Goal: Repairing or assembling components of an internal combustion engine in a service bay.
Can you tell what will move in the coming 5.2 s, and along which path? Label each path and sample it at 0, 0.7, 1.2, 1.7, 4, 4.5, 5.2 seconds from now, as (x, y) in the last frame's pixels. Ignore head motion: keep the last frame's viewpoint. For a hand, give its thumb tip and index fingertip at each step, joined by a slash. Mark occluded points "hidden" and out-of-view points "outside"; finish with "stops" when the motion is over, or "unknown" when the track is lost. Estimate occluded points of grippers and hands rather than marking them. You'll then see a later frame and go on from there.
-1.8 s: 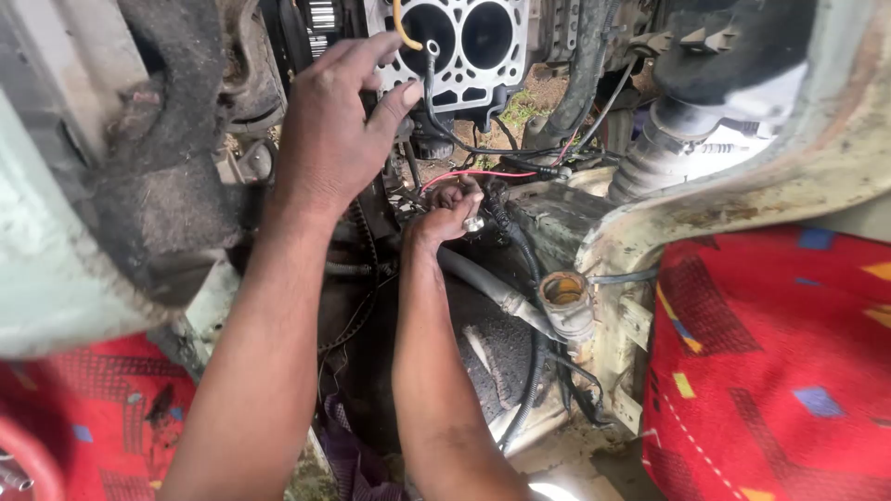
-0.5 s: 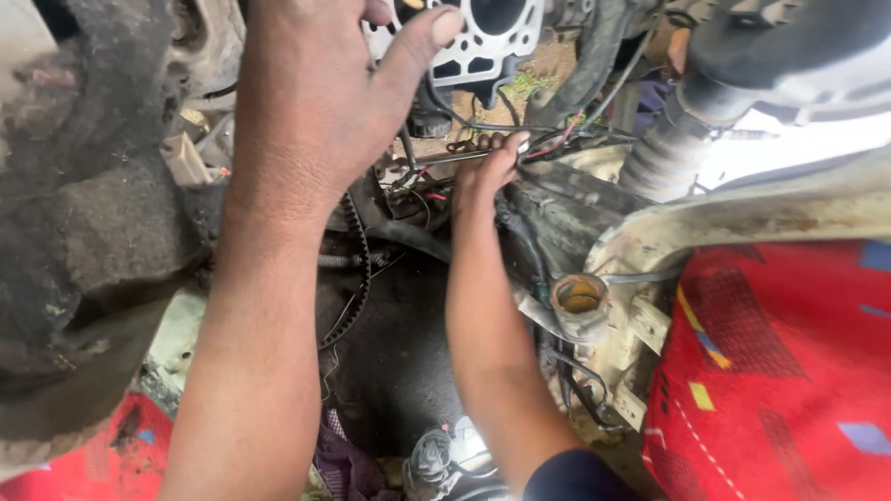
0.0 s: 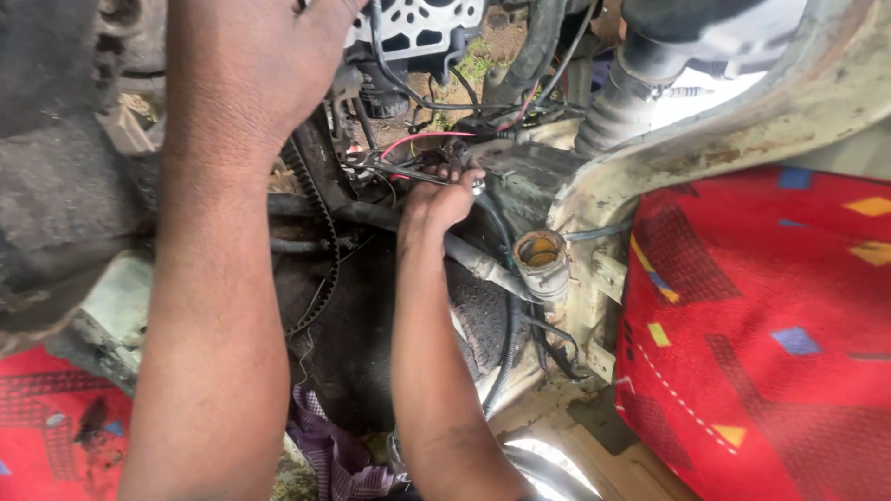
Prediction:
silver combination wrench: (418, 175) (405, 177) hidden hidden (393, 155) (396, 152) (399, 148)
right hand: (484, 169)/(466, 165) (461, 173)/(453, 150) (467, 109)/(461, 112) (461, 116)/(444, 111) (488, 172)/(463, 131) (469, 116)/(477, 128) (461, 107)/(438, 98)

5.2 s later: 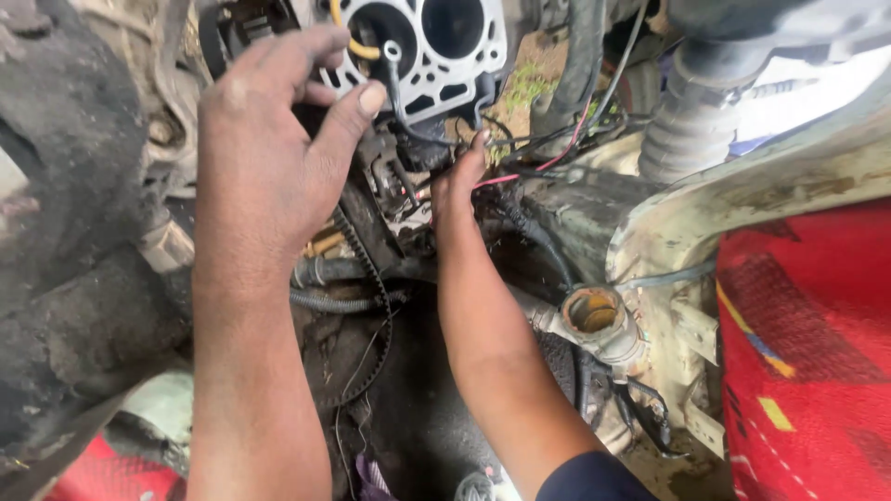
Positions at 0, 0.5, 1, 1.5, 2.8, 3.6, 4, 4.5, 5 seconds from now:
silver combination wrench: (432, 181) (441, 176) (443, 223) (443, 203) hidden (440, 201) (429, 234) (437, 245) (430, 253)
left hand: (379, 91)/(347, 27) (379, 93)/(343, 22) (345, 65)/(313, 1) (365, 65)/(339, 12) (378, 99)/(343, 32) (374, 95)/(336, 23) (376, 90)/(341, 19) (381, 91)/(348, 22) (389, 93)/(355, 19)
right hand: (489, 129)/(465, 123) (483, 148)/(470, 152) (492, 226)/(467, 210) (484, 196)/(464, 191) (485, 147)/(490, 153) (505, 178)/(464, 167) (452, 258)/(451, 237) (449, 285)/(454, 272) (442, 301)/(434, 285)

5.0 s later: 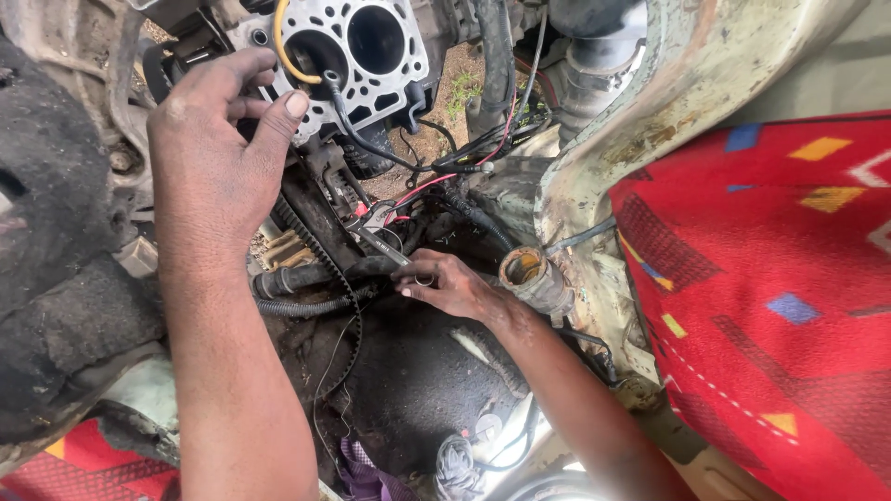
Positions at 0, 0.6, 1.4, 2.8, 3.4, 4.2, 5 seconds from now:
silver combination wrench: (388, 250) (395, 244) (381, 246) (400, 202) (403, 195) (398, 182) (406, 203)
left hand: (305, 103)/(269, 52) (295, 103)/(261, 57) (308, 103)/(271, 50) (297, 101)/(261, 58) (285, 101)/(240, 54) (287, 117)/(245, 71) (274, 109)/(232, 58)
right hand: (405, 292)/(397, 280) (423, 270)/(414, 260) (392, 289)/(389, 246) (422, 191)/(427, 178) (415, 203)/(416, 200) (409, 159)/(408, 166) (407, 200)/(407, 193)

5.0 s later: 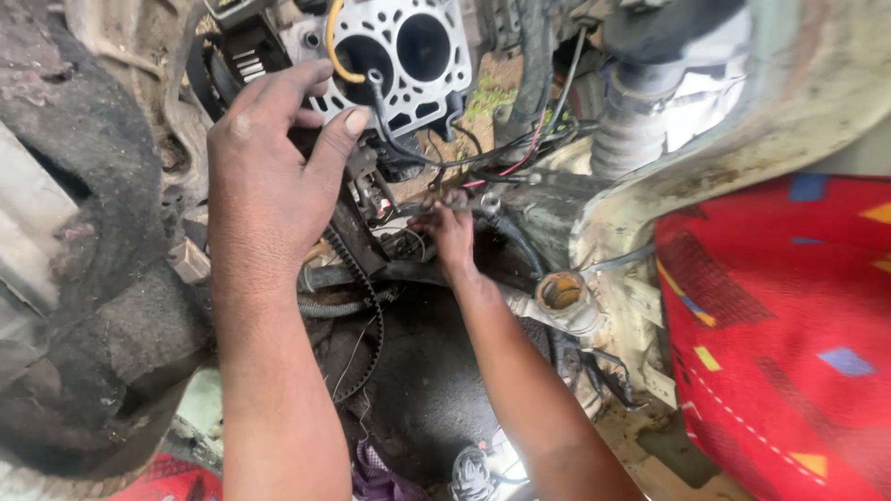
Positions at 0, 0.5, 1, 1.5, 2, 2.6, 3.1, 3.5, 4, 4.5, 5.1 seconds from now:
silver combination wrench: (437, 207) (434, 224) (434, 222) (429, 202) (424, 184) (435, 177) (438, 179) (436, 186) (428, 188) (429, 185) (445, 213)
left hand: (363, 118)/(327, 61) (358, 116)/(322, 65) (350, 107)/(313, 56) (354, 109)/(315, 55) (372, 121)/(337, 64) (368, 121)/(329, 64) (365, 116)/(325, 56) (303, 96)/(345, 69) (346, 131)/(344, 88) (370, 139)/(346, 69) (368, 138)/(346, 72)
right hand: (439, 204)/(439, 197) (439, 217)/(442, 212) (440, 216)/(446, 212) (430, 193)/(433, 185) (424, 171)/(423, 172) (428, 176)/(437, 171) (433, 174)/(442, 168) (433, 180)/(437, 169) (432, 179)/(436, 168) (425, 180)/(428, 177) (448, 207)/(447, 199)

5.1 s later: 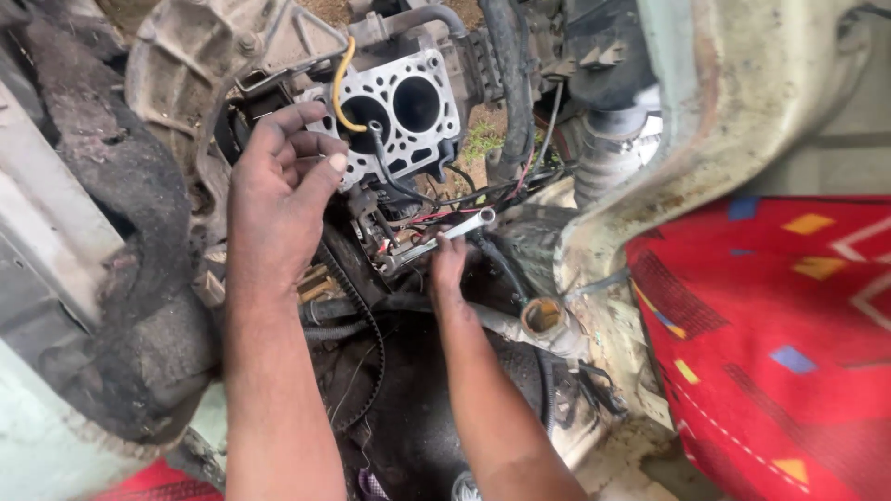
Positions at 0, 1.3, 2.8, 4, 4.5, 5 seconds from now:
silver combination wrench: (437, 241) (417, 262) (416, 231) (426, 235) (427, 247) (423, 247)
left hand: (345, 165)/(325, 112) (318, 154)/(299, 99) (311, 156)/(290, 108) (314, 158)/(301, 107) (317, 162)/(305, 114) (308, 160)/(292, 110)
right hand: (440, 235)/(439, 227) (426, 255)/(423, 244) (427, 216)/(430, 210) (436, 225)/(428, 224) (451, 238)/(434, 233) (445, 238)/(436, 234)

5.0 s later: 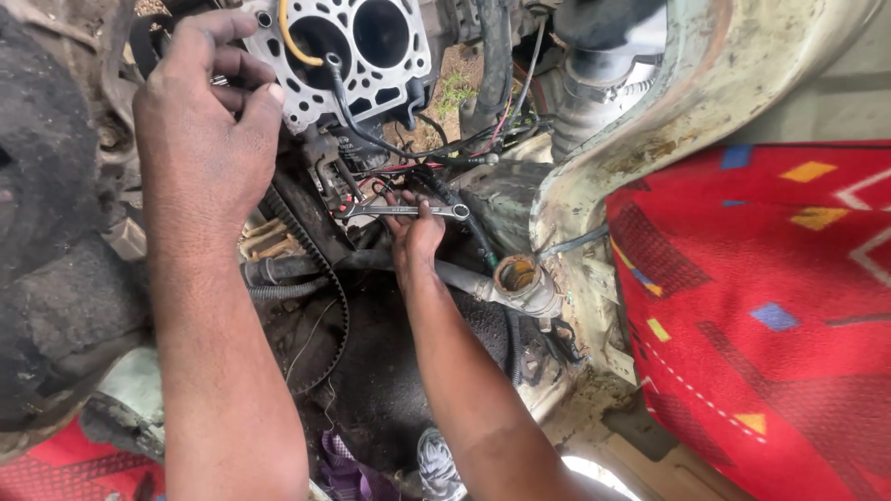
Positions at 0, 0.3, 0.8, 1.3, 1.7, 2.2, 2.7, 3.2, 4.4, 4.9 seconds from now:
silver combination wrench: (404, 210) (404, 209) (400, 202) (395, 183) (408, 188) (409, 219) (398, 216) (395, 180) (402, 217) (398, 188)
left hand: (273, 95)/(252, 30) (264, 95)/(245, 26) (264, 96)/(243, 33) (281, 103)/(258, 40) (277, 98)/(260, 32) (272, 103)/(251, 40) (256, 103)/(247, 70) (285, 103)/(269, 81) (268, 95)/(255, 38) (279, 101)/(265, 78)
right hand: (427, 201)/(418, 196) (416, 201)/(403, 194) (398, 193)/(396, 189) (394, 173)/(388, 175) (411, 173)/(412, 172) (405, 210)/(402, 207) (391, 206)/(384, 200) (398, 169)/(393, 171) (398, 209)/(394, 203) (402, 173)/(404, 167)

